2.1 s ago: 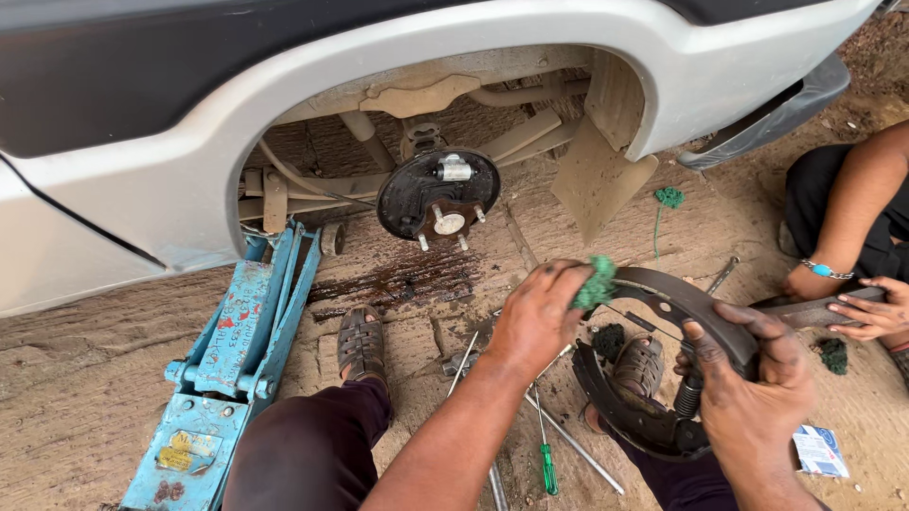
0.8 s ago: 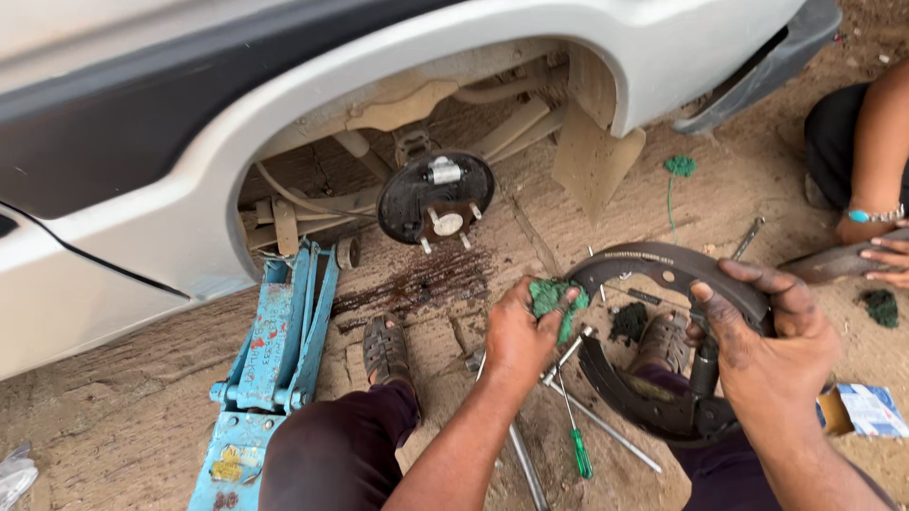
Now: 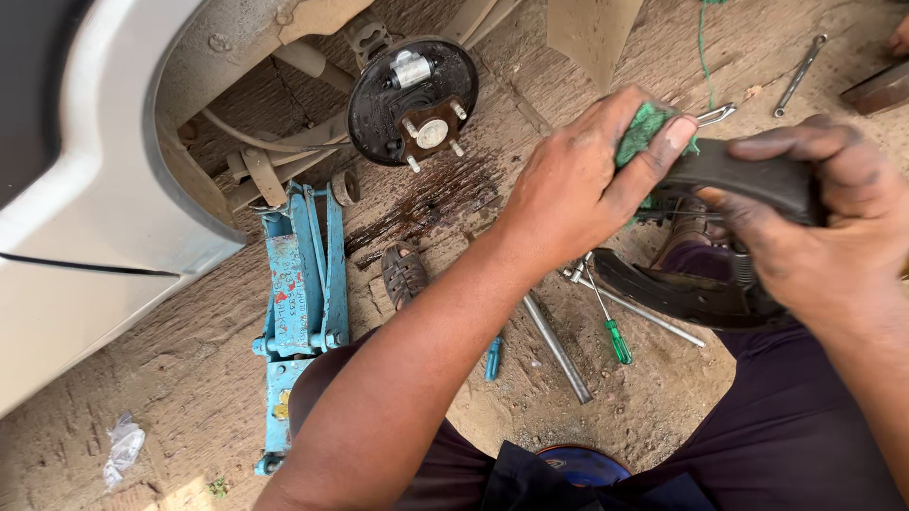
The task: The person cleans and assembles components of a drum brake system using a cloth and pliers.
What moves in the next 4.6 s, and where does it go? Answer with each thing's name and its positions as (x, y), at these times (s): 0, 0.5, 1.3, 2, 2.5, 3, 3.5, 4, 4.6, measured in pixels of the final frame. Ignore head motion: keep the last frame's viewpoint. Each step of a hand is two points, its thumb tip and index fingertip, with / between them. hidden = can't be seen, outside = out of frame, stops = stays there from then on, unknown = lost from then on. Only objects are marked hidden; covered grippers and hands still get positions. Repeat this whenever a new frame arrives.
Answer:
dark curved brake shoe assembly with spring: (717, 227) (715, 236) (692, 326) (590, 295) (565, 321) (534, 242) (510, 205) (555, 188) (577, 270)
green cleaning rag: (649, 138) (541, 141) (603, 231) (644, 291) (552, 249) (652, 266) (716, 272) (676, 255) (708, 243)
left hand: (660, 147)/(638, 136) (556, 177)/(548, 152) (632, 344)/(659, 305) (603, 317)/(605, 251) (559, 355)/(526, 235) (517, 270)/(411, 176) (460, 207)/(413, 143) (502, 210)/(430, 106) (583, 288)/(560, 246)
right hand: (714, 194)/(762, 162) (751, 199)/(764, 163) (669, 322)/(635, 297) (647, 332)/(630, 310) (602, 293)/(583, 259) (655, 308)/(634, 249) (718, 248)/(714, 239) (632, 248)/(643, 213) (632, 239)/(619, 193)

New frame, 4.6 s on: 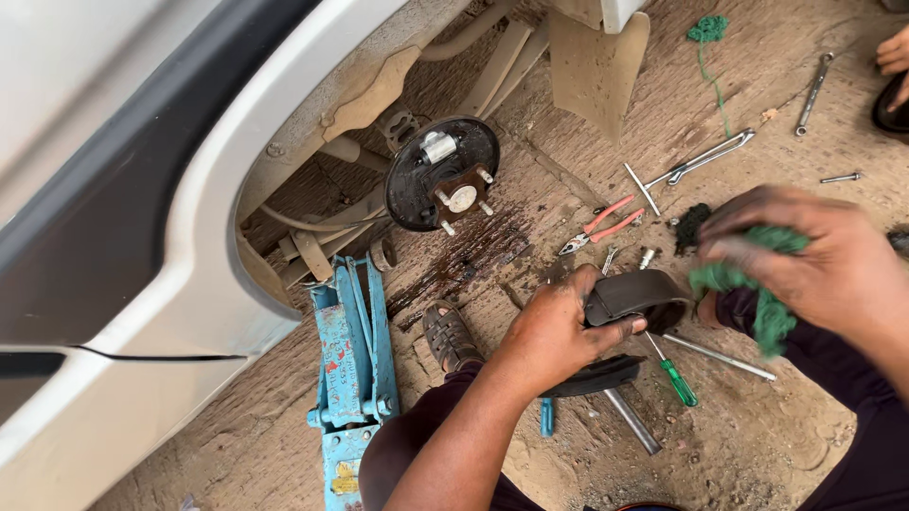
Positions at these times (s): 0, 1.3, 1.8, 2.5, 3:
dark curved brake shoe assembly with spring: (625, 315) (677, 319) (650, 312) (690, 255) (656, 298)
green cleaning rag: (756, 277) (820, 274) (846, 326) (756, 398) (769, 332)
left hand: (634, 332)/(603, 292) (660, 366)/(627, 312) (649, 357)/(622, 317) (663, 345)/(637, 294) (657, 341)/(619, 304)
right hand: (676, 280)/(654, 238) (811, 259)/(772, 212) (790, 348)/(759, 281) (764, 365)/(728, 303) (741, 274)/(691, 232)

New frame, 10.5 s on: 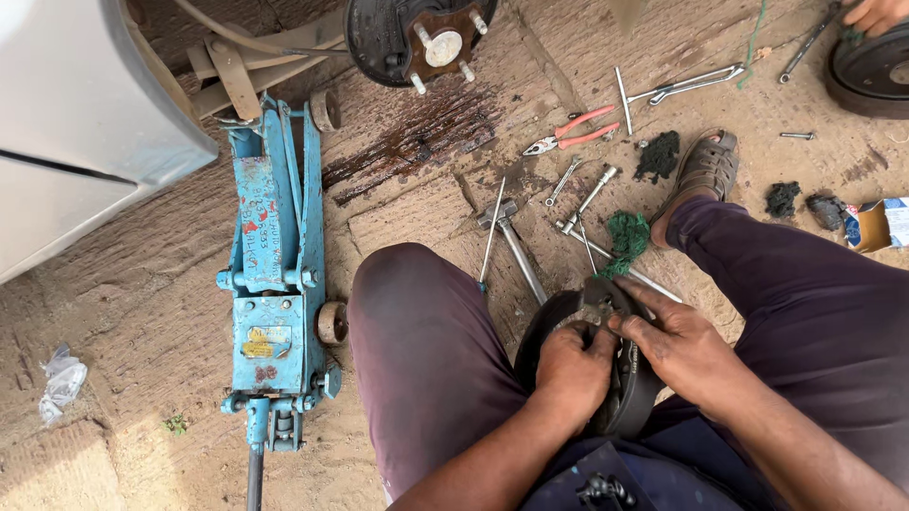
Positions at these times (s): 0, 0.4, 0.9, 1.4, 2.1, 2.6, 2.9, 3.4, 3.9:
dark curved brake shoe assembly with spring: (596, 348) (597, 369) (598, 367) (601, 358) (588, 209) (521, 119) (512, 105) (504, 111) (505, 125)
left hand: (614, 326)/(608, 343) (620, 341)/(613, 371) (635, 344)/(619, 376) (630, 334)/(608, 359) (608, 179)/(596, 206) (523, 101)/(521, 123) (479, 78)/(471, 94) (453, 69)/(456, 73) (460, 95)/(458, 91)
right hand: (624, 320)/(620, 284) (634, 344)/(631, 306) (643, 358)/(636, 355) (651, 361)/(646, 359) (613, 202)/(608, 200) (528, 115)/(533, 112) (515, 100)/(519, 100) (508, 116)/(512, 105) (508, 117)/(511, 113)

